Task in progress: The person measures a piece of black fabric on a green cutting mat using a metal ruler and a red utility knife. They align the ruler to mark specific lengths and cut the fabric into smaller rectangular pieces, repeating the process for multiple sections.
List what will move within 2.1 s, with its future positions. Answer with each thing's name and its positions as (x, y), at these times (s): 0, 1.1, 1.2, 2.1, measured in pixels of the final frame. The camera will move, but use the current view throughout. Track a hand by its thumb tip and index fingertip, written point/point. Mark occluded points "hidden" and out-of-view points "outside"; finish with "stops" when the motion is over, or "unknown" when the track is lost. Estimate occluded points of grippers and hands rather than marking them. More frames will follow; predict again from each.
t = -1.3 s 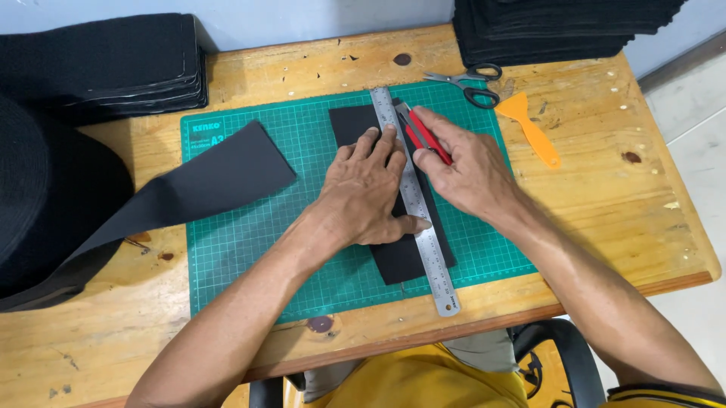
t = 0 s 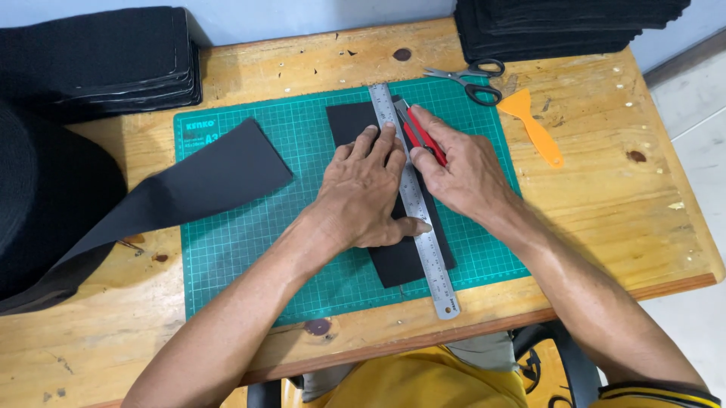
red utility knife: (421, 134) (416, 136) (415, 137) (419, 158)
right hand: (415, 149)/(410, 106) (412, 154)/(404, 107) (414, 154)/(404, 108) (415, 176)/(407, 124)

